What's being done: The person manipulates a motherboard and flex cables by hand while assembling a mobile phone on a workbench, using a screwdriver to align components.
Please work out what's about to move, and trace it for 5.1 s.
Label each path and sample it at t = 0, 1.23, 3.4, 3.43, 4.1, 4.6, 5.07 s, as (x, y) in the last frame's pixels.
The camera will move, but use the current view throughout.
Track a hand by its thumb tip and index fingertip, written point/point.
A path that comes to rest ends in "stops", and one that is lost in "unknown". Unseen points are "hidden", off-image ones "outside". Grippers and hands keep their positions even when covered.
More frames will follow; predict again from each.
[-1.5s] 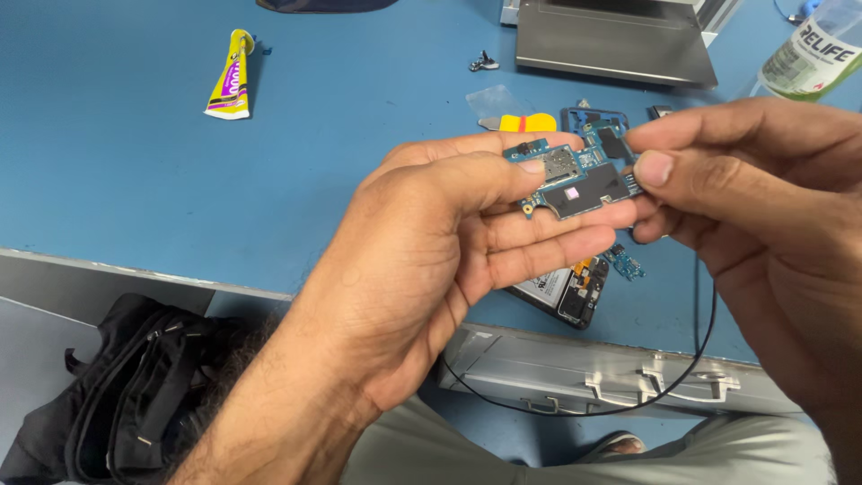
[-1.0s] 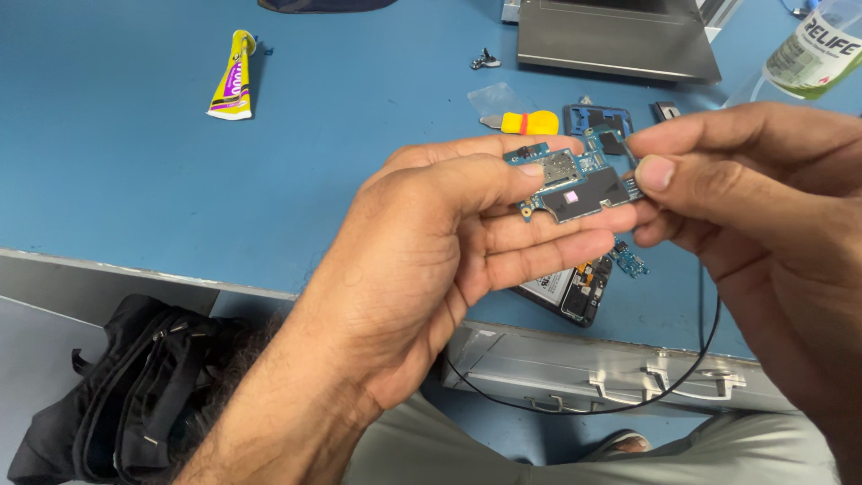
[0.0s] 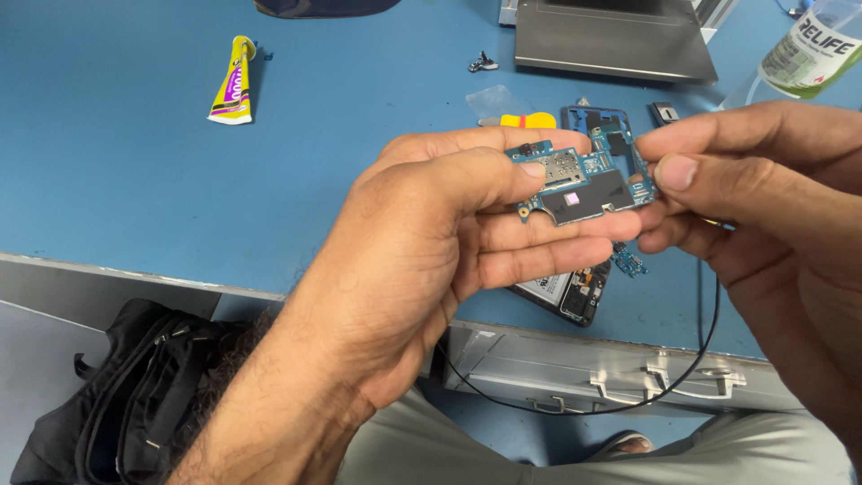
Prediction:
blue phone motherboard: (579, 179) (589, 181) (503, 156) (505, 158) (511, 151) stops
left hand: (529, 155)/(596, 170) (548, 153)/(608, 172) outside outside (458, 235)/(445, 229) (481, 242)/(461, 231) (507, 226)/(488, 237)
right hand: (698, 161)/(666, 147) (704, 166)/(671, 156) (538, 146)/(538, 150) (541, 147)/(540, 150) (630, 253)/(636, 241) (606, 271)/(615, 262) (595, 271)/(610, 272)

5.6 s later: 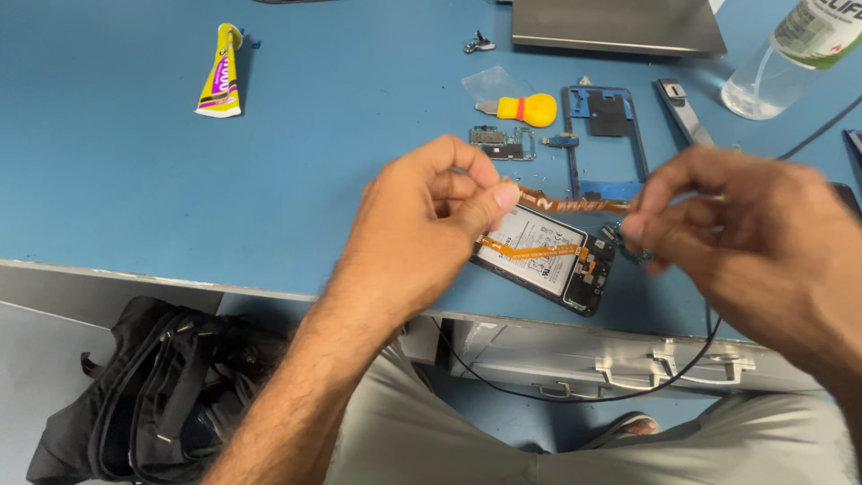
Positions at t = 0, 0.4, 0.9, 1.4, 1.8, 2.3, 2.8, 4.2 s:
wide orange flex cable marked 2: (568, 205) (581, 197) (625, 296) (561, 300) (585, 284) (595, 287) (601, 273) (585, 170)
left hand: (511, 196)/(497, 196) (517, 189)/(511, 184) (633, 235)/(535, 108) (596, 257)/(533, 160) (584, 232)/(573, 203) (595, 217)/(583, 201) (599, 183)/(594, 164) (568, 123)/(566, 122)
right hand: (634, 231)/(646, 225) (660, 271)/(665, 246) (664, 199)/(632, 173) (593, 227)/(587, 239) (626, 196)/(598, 187) (632, 195)/(604, 189) (660, 170)/(633, 151) (624, 176)/(605, 157)

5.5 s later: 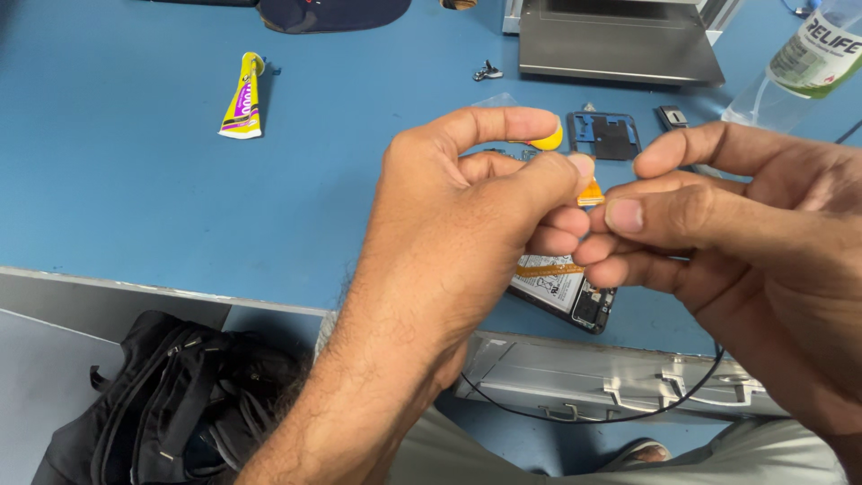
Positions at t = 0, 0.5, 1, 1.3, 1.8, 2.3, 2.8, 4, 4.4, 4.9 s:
wide orange flex cable marked 2: (590, 190) (592, 157) (590, 155) (595, 188) (593, 197) (597, 197) (634, 105) (661, 240) (650, 247) (649, 252)
left hand: (573, 164)/(551, 128) (571, 172)/(552, 134) (572, 164)/(549, 126) (569, 165)/(553, 134) (567, 170)/(559, 142) (572, 164)/(559, 138) (606, 174)/(580, 102) (621, 145)/(621, 105) (634, 132)/(652, 104) (629, 129)/(645, 119)
right hand: (647, 197)/(648, 161) (649, 191)/(651, 160) (652, 187)/(655, 156) (656, 188)/(654, 164) (655, 191)/(653, 170) (653, 194)/(652, 171) (667, 202)/(670, 155) (712, 153)/(713, 101) (697, 158)/(700, 101) (692, 167)/(679, 124)

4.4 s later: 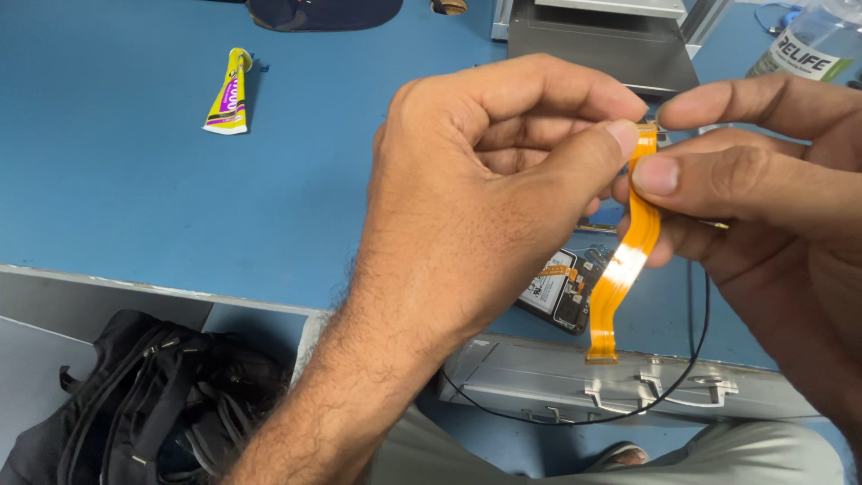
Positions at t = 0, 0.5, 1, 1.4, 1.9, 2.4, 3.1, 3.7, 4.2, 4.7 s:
wide orange flex cable marked 2: (634, 248) (633, 252) (637, 256) (635, 259) (631, 260) (623, 264) (604, 249) (605, 253) (572, 191) (566, 178)
left hand: (619, 135)/(637, 109) (615, 132)/(630, 122) (626, 135)/(633, 128) (619, 138)/(632, 136) (610, 144)/(623, 141) (616, 157)/(619, 152) (599, 142)/(604, 148) (611, 156)/(608, 154) (550, 98)/(554, 95) (546, 84)/(540, 84)
right hand: (679, 163)/(682, 108) (675, 171)/(662, 130) (676, 171)/(660, 130) (671, 173)/(655, 136) (666, 173)/(646, 140) (657, 181)/(637, 156) (644, 189)/(625, 165) (638, 197)/(625, 174) (621, 207)/(597, 184) (595, 238)/(582, 192)

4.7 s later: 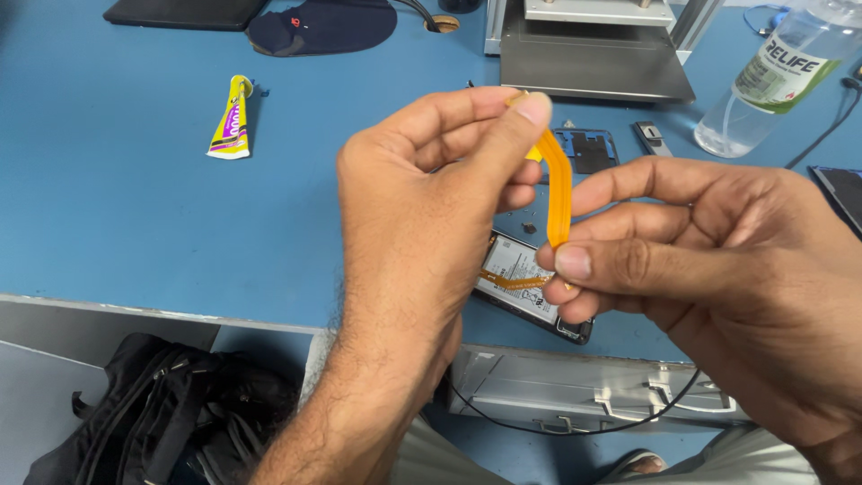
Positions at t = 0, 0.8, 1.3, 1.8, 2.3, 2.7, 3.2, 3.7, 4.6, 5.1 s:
blue phone motherboard: (543, 179) (543, 179) (543, 179) (543, 179) (543, 179) (543, 179) (543, 179) (543, 179) (543, 179) (501, 180)
wide orange flex cable marked 2: (559, 191) (575, 134) (535, 179) (582, 145) (586, 129) (588, 122) (592, 121) (604, 187) (617, 299) (620, 281)
left hand: (534, 104)/(529, 102) (583, 161)/(562, 124) (578, 169)/(589, 147) (564, 141)/(574, 97) (564, 124)/(575, 87) (557, 115)/(569, 78) (568, 123)/(578, 76) (592, 186)/(589, 176) (549, 267)/(549, 273) (488, 180)/(475, 135)
right hand: (591, 248)/(577, 203) (628, 203)/(600, 197) (649, 171)/(612, 179) (701, 141)/(693, 156) (746, 130)/(707, 136) (764, 143)/(734, 123) (739, 150)/(731, 126) (680, 191)/(651, 165) (627, 287)/(618, 287) (617, 256)/(614, 272)

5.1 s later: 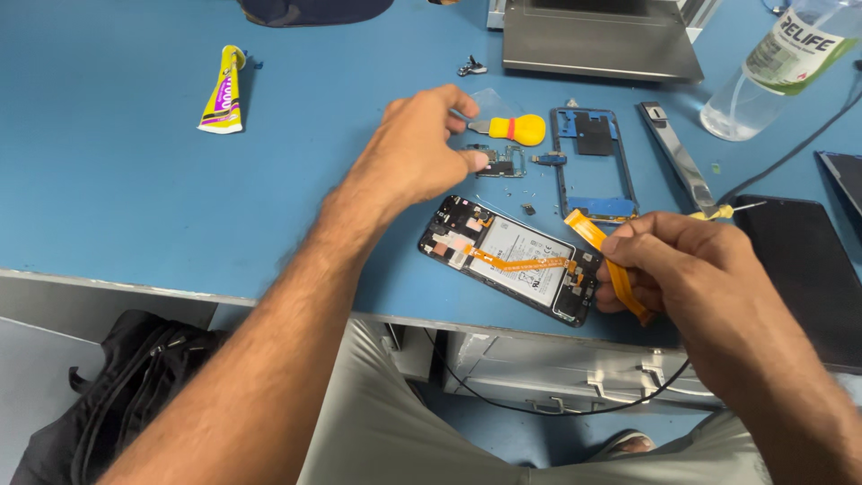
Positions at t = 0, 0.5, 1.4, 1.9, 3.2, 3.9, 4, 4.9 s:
blue phone motherboard: (494, 160) (502, 153) (546, 162) (573, 140) (590, 134) (588, 135) (589, 134) (620, 104)
wide orange flex cable marked 2: (616, 264) (638, 250) (624, 203) (632, 179) (645, 179) (642, 183) (642, 181) (669, 145)
left hand: (482, 160)/(468, 114) (486, 157)/(495, 144) (564, 172)/(588, 108) (605, 188)/(616, 85) (603, 178)/(642, 68) (621, 165)/(664, 67) (623, 167)/(660, 73) (636, 161)/(644, 45)
right hand: (613, 238)/(610, 255) (649, 227)/(632, 242) (653, 200)/(634, 183) (666, 176)/(657, 160) (685, 174)/(673, 160) (677, 182)/(678, 159) (679, 188)/(678, 165) (688, 174)/(688, 181)

